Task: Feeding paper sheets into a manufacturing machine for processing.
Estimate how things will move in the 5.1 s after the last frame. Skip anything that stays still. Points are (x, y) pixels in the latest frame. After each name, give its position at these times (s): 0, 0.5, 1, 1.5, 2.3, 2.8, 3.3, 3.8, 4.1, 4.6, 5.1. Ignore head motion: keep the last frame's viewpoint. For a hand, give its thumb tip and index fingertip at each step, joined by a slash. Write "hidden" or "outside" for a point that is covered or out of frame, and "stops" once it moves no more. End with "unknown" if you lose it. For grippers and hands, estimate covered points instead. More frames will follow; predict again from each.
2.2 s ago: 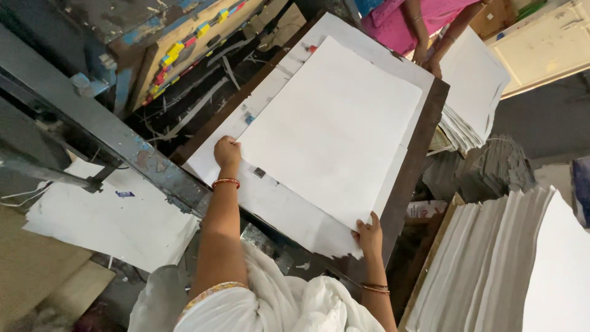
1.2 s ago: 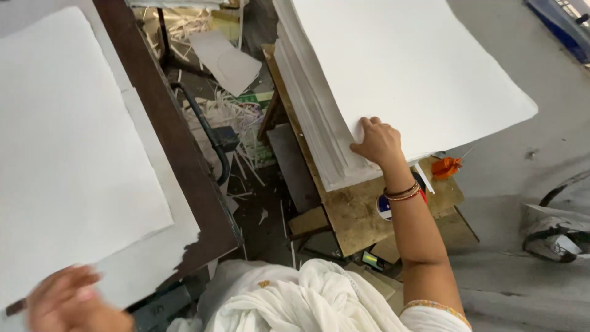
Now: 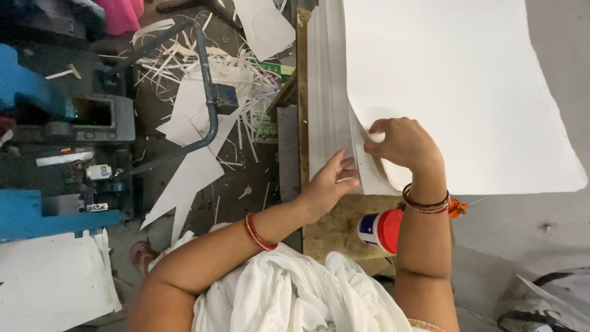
large white paper sheet: (452, 88) (458, 84) (441, 76) (320, 82) (105, 59) (76, 62) (113, 54) stops
large white paper sheet: hidden hidden hidden (295, 25) (295, 25) (295, 25) (556, 60) outside outside outside outside
left hand: (356, 183)/(348, 151) (354, 182)/(340, 146) (377, 159)/(376, 148) (186, 105)/(186, 89) (56, 156)/(42, 155) (25, 179)/(5, 180) unknown
right hand: (371, 149)/(375, 133) (368, 144)/(372, 129) (507, 165)/(496, 153) (390, 197)/(403, 186) (224, 123)/(233, 99) (256, 144)/(263, 128) (394, 150)/(416, 124) (410, 146)/(417, 133) (405, 148)/(411, 138) (391, 156)/(402, 143) (406, 147)/(410, 143)

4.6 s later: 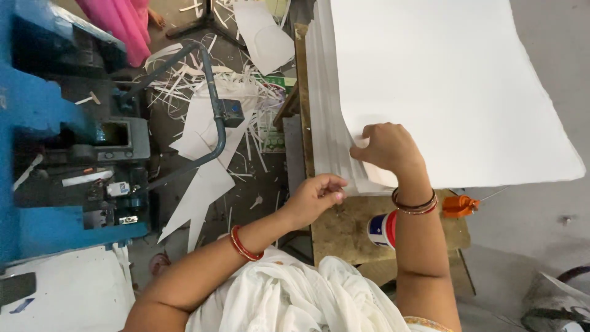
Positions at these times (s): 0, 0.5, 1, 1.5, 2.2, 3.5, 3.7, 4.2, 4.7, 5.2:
large white paper sheet: (447, 88) (497, 81) (448, 106) (150, 70) (26, 90) hidden hidden hidden hidden outside
large white paper sheet: hidden hidden (377, 41) (377, 41) (377, 41) (476, 84) (459, 80) (455, 84) (475, 86) (431, 78)
left hand: (341, 195)/(347, 186) (365, 168)/(365, 155) (275, 164)/(275, 152) (77, 98)/(70, 89) (72, 176)/(60, 180) (166, 189)/(139, 152) (274, 196)/(276, 175) (357, 199)/(364, 185) (396, 161)/(393, 153) (318, 155)/(319, 133)
right hand: (354, 154)/(367, 140) (366, 144)/(373, 140) (494, 221)/(496, 221) (312, 168)/(322, 153) (223, 136)/(233, 111) (377, 157)/(399, 128) (381, 152)/(389, 132) (375, 148)/(383, 137) (377, 146)/(384, 139) (536, 203)/(540, 191)

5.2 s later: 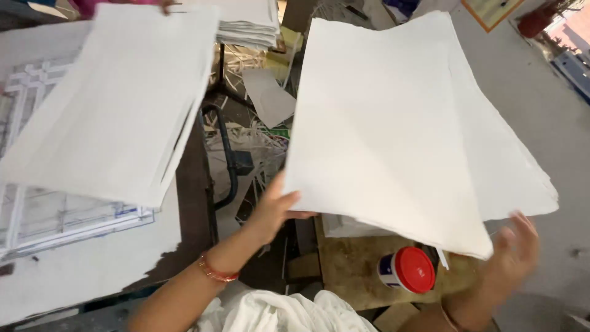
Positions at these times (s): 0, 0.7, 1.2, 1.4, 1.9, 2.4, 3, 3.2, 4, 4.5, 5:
large white paper sheet: (383, 129) (198, 92) (115, 139) (108, 146) outside stops
large white paper sheet: (498, 138) (498, 138) (498, 138) (498, 138) (498, 138) (428, 112) (431, 129) (436, 130) (451, 131) (363, 137) (214, 99)
left hand: (302, 195)/(303, 176) (101, 149)/(97, 134) (82, 217)/(73, 211) (85, 232)/(73, 229) (13, 252)/outside (58, 224)/(21, 202) (329, 238)/(333, 225) (353, 232)/(358, 222) (408, 193)/(405, 186) (256, 191)/(256, 174) (125, 174)/(123, 157)
right hand: (492, 225)/(497, 215) (296, 193)/(304, 182) (231, 178)/(235, 164) (229, 187)/(236, 167) (268, 196)/(270, 180) (364, 176)/(387, 153) (373, 175)/(385, 168) (373, 176)/(384, 168) (398, 172)/(403, 168) (452, 261)/(446, 248) (315, 181)/(317, 170)

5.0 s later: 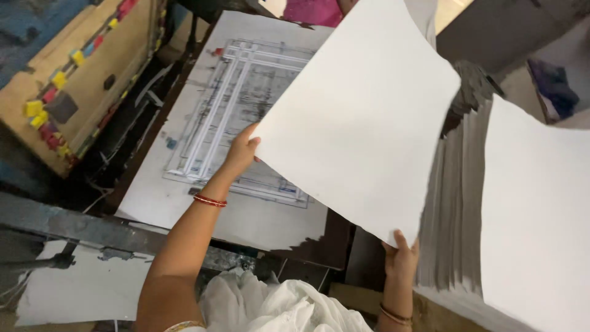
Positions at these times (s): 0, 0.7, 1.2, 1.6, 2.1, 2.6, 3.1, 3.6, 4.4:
large white paper sheet: (364, 120) (234, 112) (411, 47) stops
large white paper sheet: (544, 217) (544, 217) (544, 217) (573, 240) outside outside outside outside (574, 253)
left hand: (259, 139)/(263, 125) (191, 164)/(180, 156) (138, 146)/(104, 123) unknown
right hand: (397, 230)/(402, 221) (314, 200)/(325, 187) (362, 240)/(363, 224) (468, 254)/(500, 252) (480, 267)/(490, 268) (488, 270)/(494, 273) (497, 273)/(499, 277) outside outside

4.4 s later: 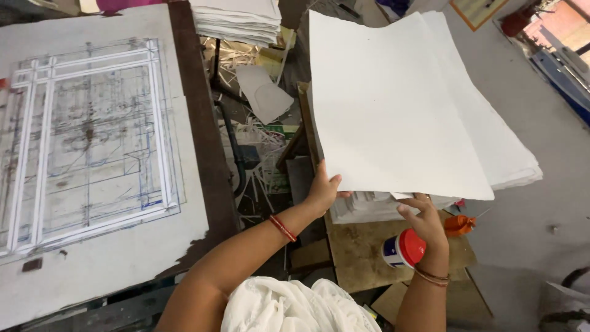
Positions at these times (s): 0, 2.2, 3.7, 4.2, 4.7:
large white paper sheet: (392, 111) (330, 113) (109, 155) (93, 130) (93, 130)
large white paper sheet: (479, 120) (479, 120) (479, 120) (479, 120) (395, 153)
left hand: (339, 173)/(333, 157) (223, 72)/(224, 58) (60, 249)/(50, 253) outside (203, 262)/(219, 233)
right hand: (399, 205)/(404, 201) (374, 195)/(385, 171) (217, 193)/(221, 177) (354, 162)/(354, 153) (347, 159)/(359, 142)

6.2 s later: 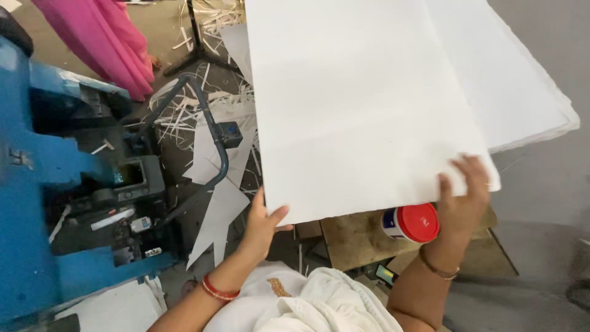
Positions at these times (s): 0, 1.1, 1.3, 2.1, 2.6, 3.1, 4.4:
large white paper sheet: (364, 101) outside outside (26, 152) outside hidden hidden
large white paper sheet: (502, 78) (502, 78) (502, 78) (502, 78) (502, 78) (417, 84) (411, 80)
left hand: (287, 208)/(278, 187) outside outside (57, 230)/(52, 233) outside outside (362, 164)/(363, 156)
right hand: (439, 172)/(453, 163) (238, 135)/(251, 122) (192, 124)/(205, 109) (204, 157)/(209, 139) (360, 132)/(374, 117) (349, 150)/(367, 130) (344, 146)/(357, 141)

